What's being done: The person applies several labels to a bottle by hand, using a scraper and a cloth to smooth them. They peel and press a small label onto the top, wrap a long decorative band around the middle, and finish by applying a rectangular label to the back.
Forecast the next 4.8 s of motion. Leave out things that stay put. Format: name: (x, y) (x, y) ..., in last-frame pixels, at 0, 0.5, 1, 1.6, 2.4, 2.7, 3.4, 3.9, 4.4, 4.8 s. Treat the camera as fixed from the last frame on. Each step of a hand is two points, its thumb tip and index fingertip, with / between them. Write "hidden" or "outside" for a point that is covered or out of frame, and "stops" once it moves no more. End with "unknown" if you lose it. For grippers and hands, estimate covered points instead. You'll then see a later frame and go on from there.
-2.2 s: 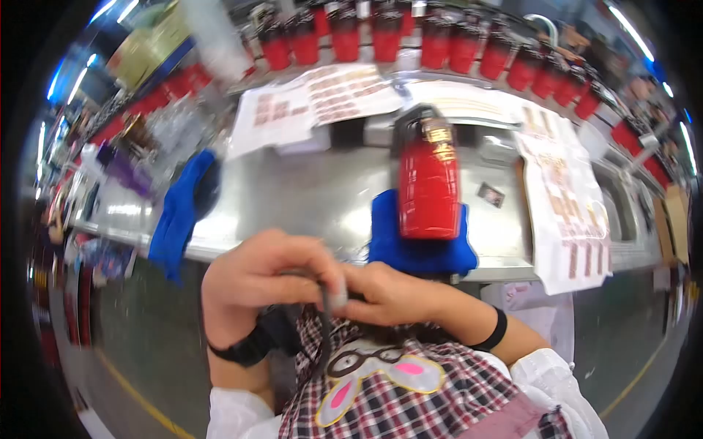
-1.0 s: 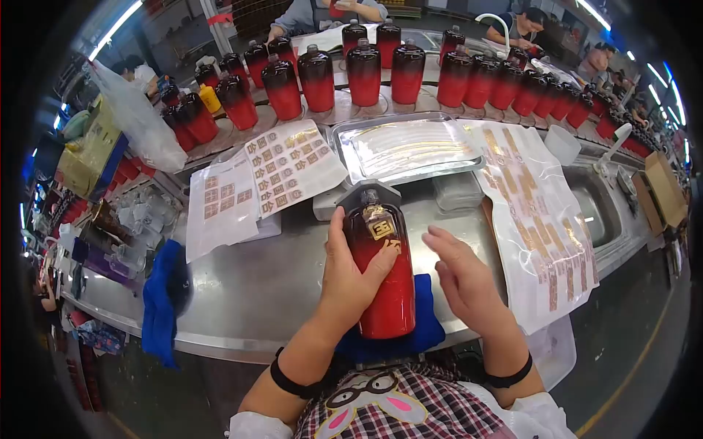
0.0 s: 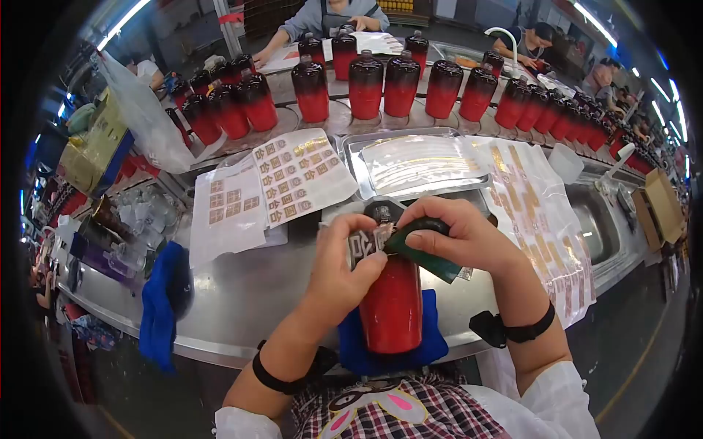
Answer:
green scraper: (426, 250) (453, 254) (458, 254) (465, 255) hidden hidden (433, 235) stops
gold logo label with large characters: (368, 244) (379, 239) (407, 254) (416, 260) hidden hidden (398, 260) stops
left hand: (382, 255)/(369, 226) (381, 256)/(377, 231) (397, 277)/(399, 275) (407, 273)/(399, 262) (383, 286)/(356, 240) (382, 285)/(360, 243) (386, 278)/(355, 234) (395, 281)/(357, 232) stops
right hand: (409, 242)/(404, 228) (443, 239)/(425, 226) (430, 267)/(425, 259) (438, 257)/(443, 252) (527, 196)/(530, 194) (523, 185)/(525, 184) (410, 239)/(417, 237) stops

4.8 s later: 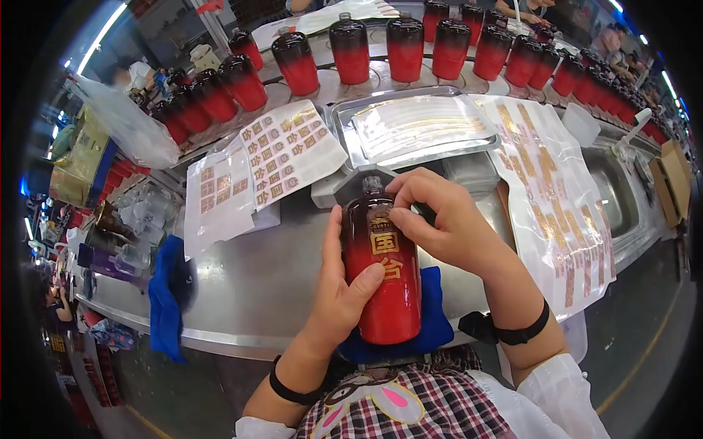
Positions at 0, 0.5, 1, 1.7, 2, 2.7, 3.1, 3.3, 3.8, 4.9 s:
green scraper: (424, 213) hidden hidden hidden hidden hidden (442, 206) (393, 172) (439, 213) (418, 242)
left hand: (379, 266)/(341, 210) (380, 265)/(341, 209) (377, 264)/(339, 209) (370, 259)/(343, 208) (352, 224)/(347, 202) (363, 212)/(347, 190) (409, 294)/(396, 240) (405, 290)/(395, 241) (414, 274)/(400, 210) (392, 289)/(369, 230)
right hand: (398, 216)/(405, 211) (407, 208)/(404, 191) (402, 250)/(403, 200) (399, 270)/(416, 213) (397, 270)/(415, 213) (415, 255)/(419, 204) (431, 214)/(440, 192) (386, 182)/(386, 159) (436, 197)/(441, 183) (419, 221)/(415, 218)

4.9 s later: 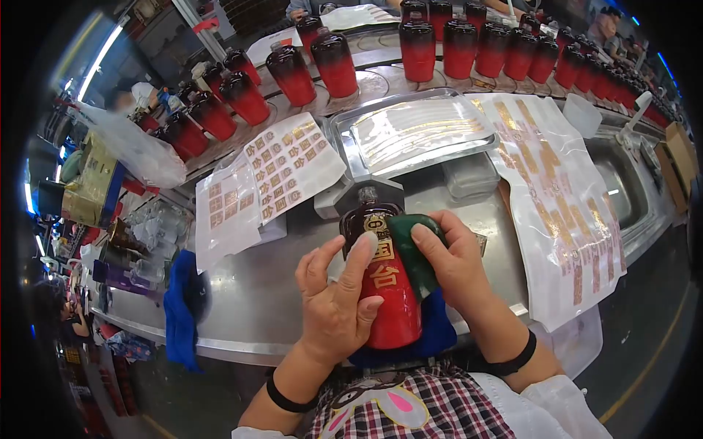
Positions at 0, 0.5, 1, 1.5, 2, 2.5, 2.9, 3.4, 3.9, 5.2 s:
green scraper: (414, 248) (423, 251) (406, 281) (382, 320) (446, 261) (441, 273) (439, 283) hidden hidden hidden
gold logo label with large characters: (381, 249) (382, 247) (381, 260) (379, 251) (380, 250) (381, 249) (380, 251) (380, 251) (379, 250) (360, 259)
left hand: (386, 296)/(363, 240) (399, 316)/(392, 251) (401, 349)/(388, 303) (390, 361)/(384, 322) (395, 320)/(406, 272) (374, 258)/(355, 203) (359, 272)/(342, 215) (363, 270)/(345, 216) (353, 315)/(336, 269) (339, 303)/(346, 277)
right hand: (414, 228)/(411, 225) (424, 229)/(417, 228) (369, 249)/(371, 237) (399, 318)/(393, 303) (449, 249)/(450, 245) (440, 267)/(441, 257) (421, 290)/(427, 270) (566, 209)/(547, 194) (529, 135)/(517, 132) (585, 174)/(597, 175)

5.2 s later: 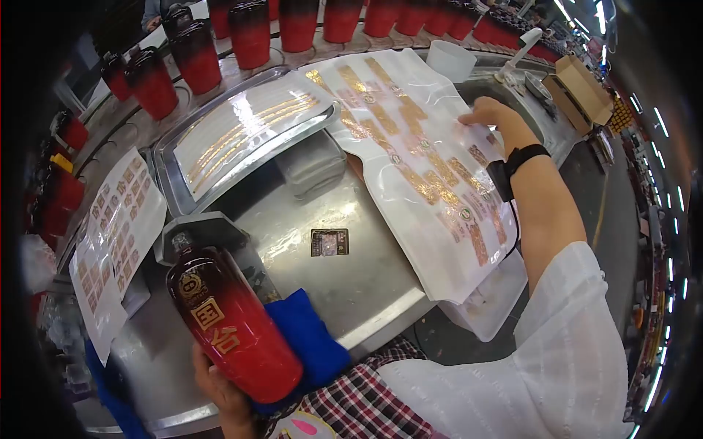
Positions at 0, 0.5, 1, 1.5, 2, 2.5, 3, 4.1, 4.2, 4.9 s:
clear label with small gold text: hidden hidden hidden (441, 147) (303, 374) (309, 362) hidden (247, 368) (245, 365) (246, 361)
left hand: (207, 370)/(211, 329) (208, 370)/(213, 328) (213, 370)/(210, 328) (218, 387)/(207, 346) (231, 412)/(201, 363) (236, 414)/(200, 366) outside/(264, 402) (228, 372)/(224, 374) (224, 371)/(223, 371) (225, 365)/(222, 369)
right hand: (462, 121)/(476, 118) (472, 106)/(477, 103) (447, 113)/(452, 109) (455, 136)/(462, 131) (323, 373)/(332, 359) (333, 362)/(340, 353) outside/(289, 436) (264, 360)/(271, 350) (263, 358)/(272, 347) (263, 351)/(274, 340)

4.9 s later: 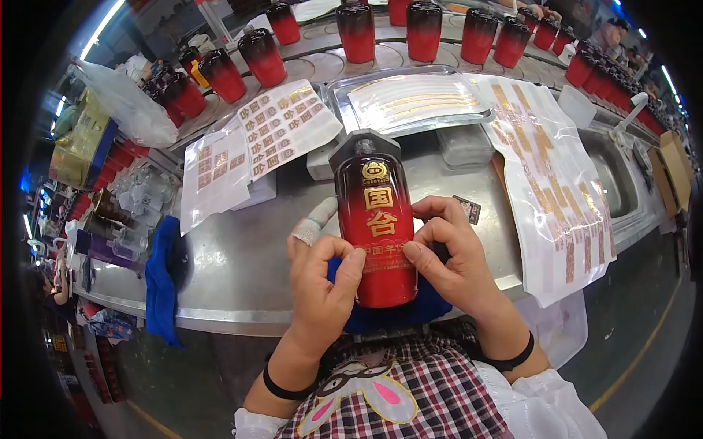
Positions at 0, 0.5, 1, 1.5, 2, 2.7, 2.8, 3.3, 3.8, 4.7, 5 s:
green scraper: hidden hidden hidden hidden hidden hidden hidden hidden hidden (500, 192) (454, 277)
clear label with small gold text: (383, 256) (382, 254) (382, 253) (383, 270) (398, 294) (386, 281) stops
left hand: (360, 252)/(351, 259) (357, 251)/(351, 257) (356, 251)/(351, 257) (365, 288)/(357, 290) (374, 301)/(365, 300) (355, 277)/(349, 281) (360, 275)/(345, 269) (371, 276)/(338, 244) (356, 273)/(338, 245) (345, 266)/(336, 240) (346, 268)/(338, 240)

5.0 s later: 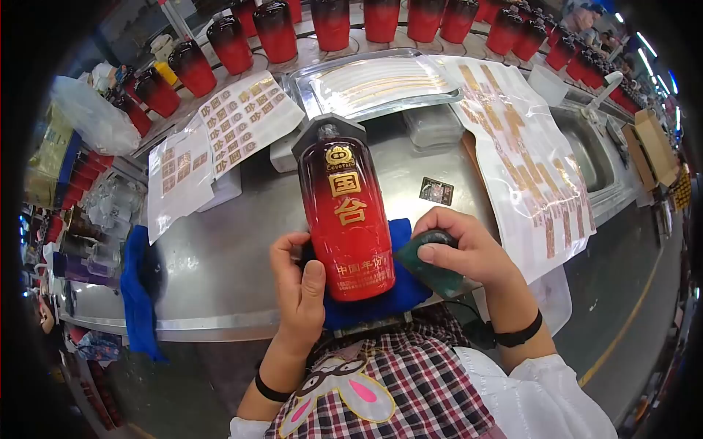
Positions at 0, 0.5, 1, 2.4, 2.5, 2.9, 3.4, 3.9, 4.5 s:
green scraper: (432, 261) (414, 263) hidden hidden hidden hidden hidden hidden hidden
clear label with small gold text: (362, 272) (370, 273) (364, 275) (369, 277) (363, 292) (360, 275) stops
left hand: (317, 262)/(306, 233) (349, 267)/(370, 240) (330, 263)/(344, 246) (330, 295)/(340, 238) (345, 297)/(343, 266) (333, 270)/(326, 271) (319, 268)/(314, 256) (342, 274)/(312, 244) (338, 273)/(311, 242)
right hand: (421, 254)/(416, 243) (411, 262)/(399, 240) (389, 274)/(396, 263) (416, 268)/(428, 254) (397, 278)/(408, 264) (387, 268)/(394, 262) (387, 266)/(399, 256) (383, 274)/(398, 255) unknown

